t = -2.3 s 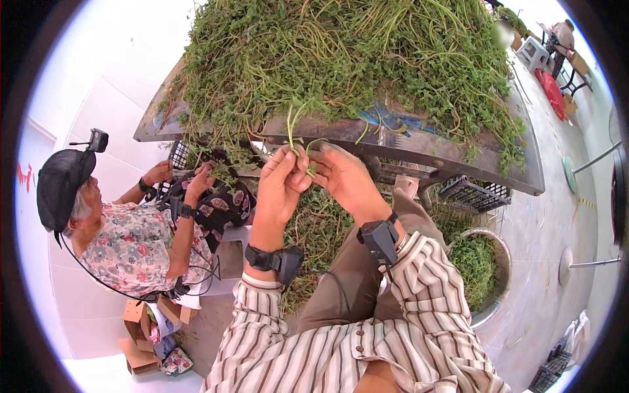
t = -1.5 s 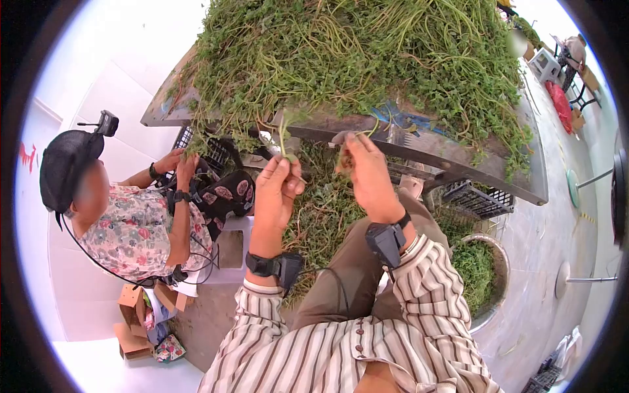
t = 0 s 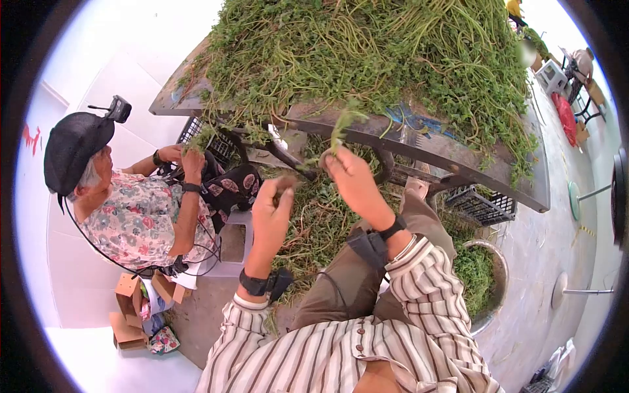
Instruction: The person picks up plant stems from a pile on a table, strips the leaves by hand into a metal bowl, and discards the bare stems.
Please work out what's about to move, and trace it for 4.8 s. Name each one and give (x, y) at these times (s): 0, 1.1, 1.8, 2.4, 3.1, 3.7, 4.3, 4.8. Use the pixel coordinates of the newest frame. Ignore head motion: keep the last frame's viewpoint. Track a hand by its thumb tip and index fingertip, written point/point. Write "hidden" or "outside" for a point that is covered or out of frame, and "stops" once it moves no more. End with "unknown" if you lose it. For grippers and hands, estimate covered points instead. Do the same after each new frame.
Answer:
small bunch of green stems: (340, 133) (377, 136) (339, 151) (322, 165) (364, 132) (411, 127) (410, 124) (401, 124)
long leafy green stem: hidden hidden hidden hidden hidden hidden (367, 87) (362, 105)
left hand: (289, 194)/(293, 185) (228, 193)/(229, 191) (340, 189)/(339, 196) (311, 190)/(312, 197) (303, 217)/(302, 220) (315, 169)/(312, 155) (365, 93)/(353, 94) (340, 108)/(338, 121)
right hand: (329, 158)/(330, 166) (380, 140)/(377, 154) (349, 163)/(353, 168) (327, 176)/(319, 163) (361, 143)/(368, 152) (402, 127)/(397, 129) (399, 127)/(397, 132) (389, 129)/(384, 138)

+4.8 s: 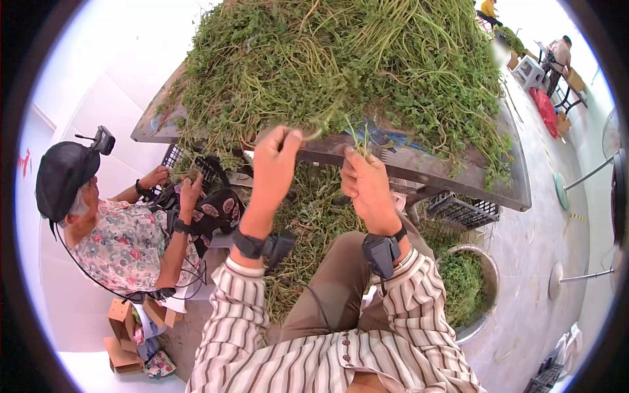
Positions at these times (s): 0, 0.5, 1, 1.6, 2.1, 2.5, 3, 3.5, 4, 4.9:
small bunch of green stems: (361, 142) (355, 146) (360, 138) (321, 160) (286, 182) (287, 184) (282, 188) (278, 185) (297, 180) (271, 191)
long leafy green stem: (320, 128) (348, 133) (357, 122) hidden hidden hidden hidden hidden hidden hidden
left hand: (298, 133)/(298, 145) (324, 173)/(326, 178) (341, 163)/(338, 145) (270, 168)/(280, 164) (259, 183)/(267, 174) (267, 185)/(264, 172) (273, 193)/(277, 193) (253, 168)/(256, 167) (247, 184)/(250, 182) (242, 168)/(258, 164)
right hand: (349, 148)/(345, 157) (345, 148)/(342, 157) (352, 147)/(352, 153) (315, 171)/(315, 177) (286, 200)/(284, 203) (288, 202)/(284, 205) (285, 205)/(295, 205) (286, 206)/(298, 207) (299, 199)/(311, 203) (294, 216)/(303, 213)

